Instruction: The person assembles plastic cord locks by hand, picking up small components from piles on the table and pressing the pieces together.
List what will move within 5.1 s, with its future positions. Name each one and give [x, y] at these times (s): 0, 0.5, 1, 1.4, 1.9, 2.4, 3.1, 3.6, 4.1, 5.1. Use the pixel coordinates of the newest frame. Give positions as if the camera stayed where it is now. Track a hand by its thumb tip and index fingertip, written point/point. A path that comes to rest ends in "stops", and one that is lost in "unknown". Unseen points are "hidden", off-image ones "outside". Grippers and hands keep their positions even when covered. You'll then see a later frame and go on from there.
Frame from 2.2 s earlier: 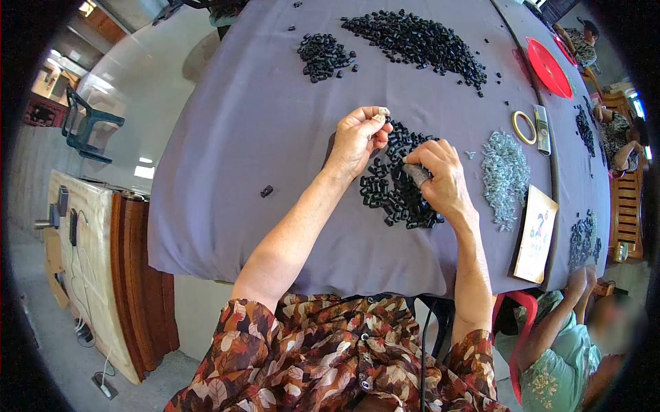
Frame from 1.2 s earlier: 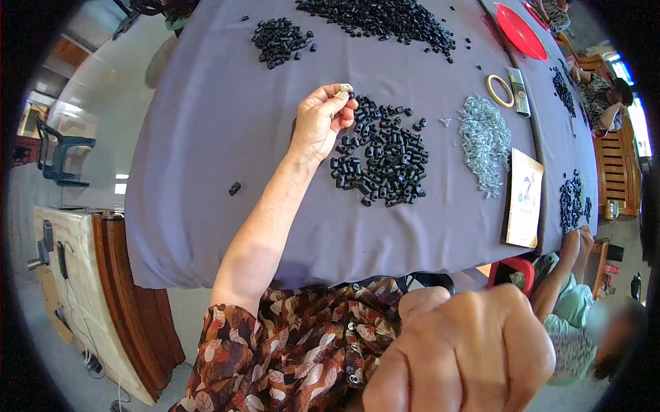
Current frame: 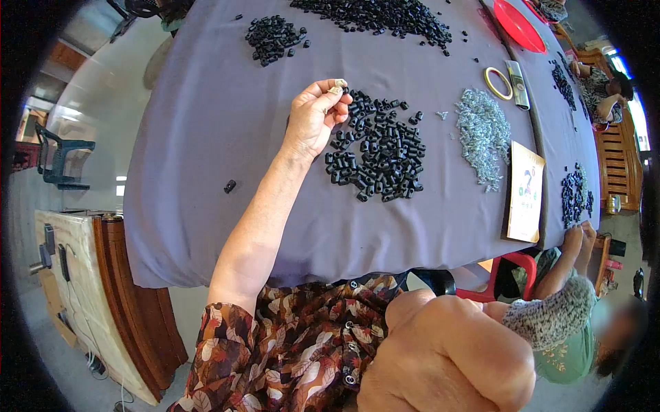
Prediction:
black plastic cord lock body: [345, 90] [346, 91] [347, 91] [348, 90] [348, 91] [347, 91] [347, 90] [348, 90] [349, 90] [357, 96]
left hand: [336, 89]/[343, 85] [337, 89]/[345, 85] [338, 90]/[346, 85] [339, 89]/[347, 85] [339, 90]/[346, 85] [338, 89]/[346, 86] [339, 87]/[347, 86] [340, 88]/[348, 86] [341, 88]/[349, 86] [349, 93]/[355, 90]
right hand: [532, 305]/[503, 392] [560, 386]/[517, 399] [574, 356]/[522, 379] [583, 344]/[525, 378] [584, 357]/[518, 387] [463, 207]/[422, 204] [390, 135]/[375, 127] [396, 135]/[383, 125] [385, 135]/[368, 124] [393, 111]/[389, 102]

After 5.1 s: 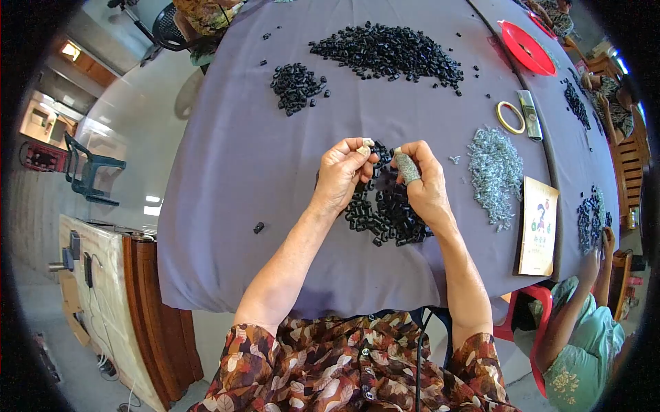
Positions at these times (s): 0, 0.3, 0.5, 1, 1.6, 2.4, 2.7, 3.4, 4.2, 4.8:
black plastic cord lock body: [372, 149] [377, 151] [378, 152] [366, 144] [371, 147] [386, 157] [387, 159] [391, 167] [396, 170] hidden
left hand: [365, 147]/[370, 144] [368, 148]/[372, 144] [370, 150]/[375, 146] [359, 143]/[363, 140] [364, 144]/[368, 140] [381, 155]/[383, 152] [382, 156]/[385, 154] [387, 161]/[390, 161] [391, 166]/[394, 165] [390, 167]/[393, 168]
right hand: [404, 164]/[400, 155] [396, 160]/[391, 158] [391, 166]/[388, 161] [363, 203]/[353, 177] [370, 188]/[371, 175] [397, 163]/[391, 157] [397, 163]/[393, 159] [395, 165]/[399, 170] [399, 170]/[405, 174] [395, 170]/[402, 175]

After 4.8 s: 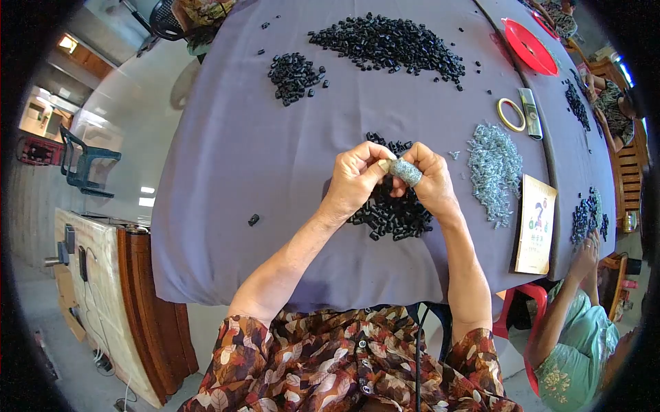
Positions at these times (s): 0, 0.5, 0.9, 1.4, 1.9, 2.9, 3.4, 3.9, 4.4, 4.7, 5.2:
black plastic cord lock body: hidden hidden hidden [391, 161] [395, 167] [383, 154] hidden hidden hidden hidden [278, 207]
left hand: [389, 160]/[392, 161] [388, 159]/[392, 159] [392, 164]/[393, 162] [392, 161]/[390, 150] [392, 164]/[389, 155] [382, 149]/[383, 149] [390, 161]/[388, 154] [366, 146]/[366, 144] [298, 198]/[297, 195] [278, 204]/[277, 200] [282, 157]/[319, 157]
right hand: [394, 163]/[401, 169] [397, 158]/[401, 165] [394, 165]/[403, 170] [391, 166]/[392, 158] [387, 177]/[393, 163] [382, 177]/[391, 162] [382, 177]/[391, 166] [426, 142]/[431, 133] [444, 142]/[445, 135] [446, 147]/[448, 145] [346, 219]/[351, 209]

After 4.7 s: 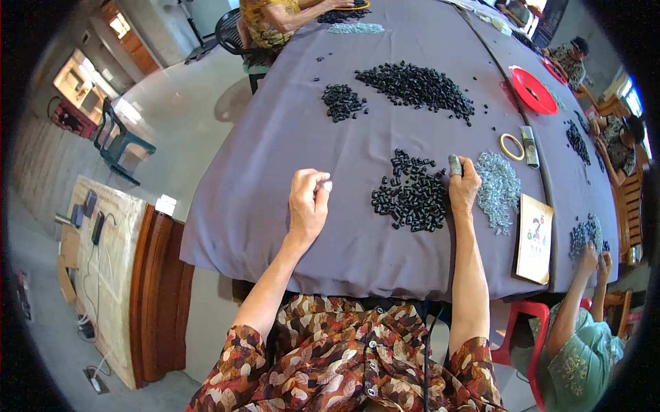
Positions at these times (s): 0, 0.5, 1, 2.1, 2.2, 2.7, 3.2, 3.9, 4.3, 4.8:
left hand: [327, 181]/[326, 178] [339, 143]/[364, 149] [345, 146]/[370, 153] [332, 151]/[371, 155] [330, 150]/[368, 155] [337, 151]/[372, 158] [342, 153]/[375, 161] [348, 154]/[379, 163] [364, 116]/[382, 127] [380, 131]/[385, 135]
right hand: [454, 161]/[456, 160] [381, 189]/[387, 178] [353, 195]/[356, 176] [365, 209]/[374, 195] [376, 221]/[386, 206] [399, 263]/[407, 253] [439, 300]/[443, 293] [452, 298]/[451, 292] [475, 199]/[474, 188] [468, 189]/[470, 180]

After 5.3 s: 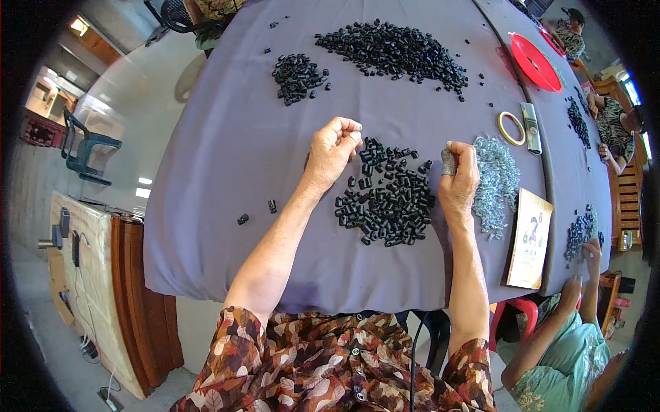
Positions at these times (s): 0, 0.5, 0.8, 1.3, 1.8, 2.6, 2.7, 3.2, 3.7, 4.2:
black plastic cord lock body: hidden hidden hidden hidden [370, 161] [386, 157] [390, 161] [392, 162] [394, 164] [397, 166]
left hand: [359, 133]/[361, 130] [369, 160]/[367, 150] [368, 163]/[366, 157] [359, 150]/[360, 147] [364, 161]/[372, 154] [383, 156]/[388, 157] [387, 160]/[393, 158] [388, 160]/[392, 155] [391, 160]/[393, 160] [394, 162]/[392, 164]
right hand: [455, 165]/[452, 147] [435, 160]/[437, 151] [433, 163]/[431, 153] [439, 162]/[437, 149] [436, 165]/[431, 151] [417, 175]/[419, 154] [415, 175]/[418, 153] [414, 177]/[420, 155] [407, 180]/[415, 159] [412, 182]/[414, 160]

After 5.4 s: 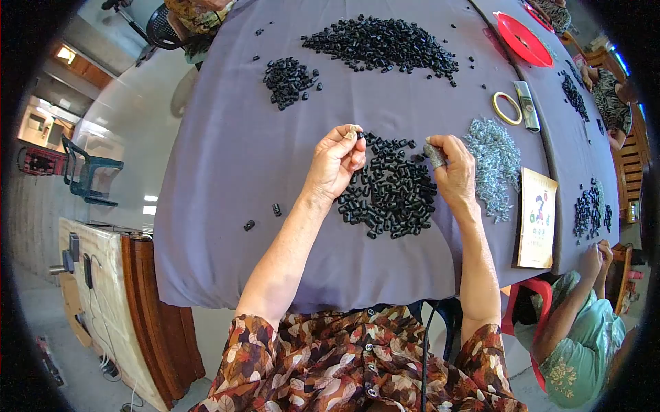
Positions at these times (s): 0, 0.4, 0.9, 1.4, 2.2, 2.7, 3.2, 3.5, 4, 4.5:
black plastic cord lock body: [361, 135] [358, 133] [349, 127] [350, 128] [354, 128] [360, 131] [372, 136] [374, 139] [375, 141] [377, 144]
small black plastic cord lock plunger: hidden hidden hidden hidden hidden [384, 130] [379, 137] [378, 143] stops
left hand: [351, 134]/[359, 129] [349, 132]/[357, 127] [340, 128]/[346, 122] [342, 127]/[348, 122] [345, 127]/[350, 123] [352, 128]/[358, 126] [365, 134]/[369, 133] [369, 137]/[374, 137] stops
right hand: [438, 155]/[434, 142] [414, 158]/[400, 141] [381, 192]/[364, 172] [397, 192]/[384, 179] [383, 146]/[374, 143] [395, 145]/[387, 132] [384, 148]/[377, 142] [384, 151]/[379, 145] stops

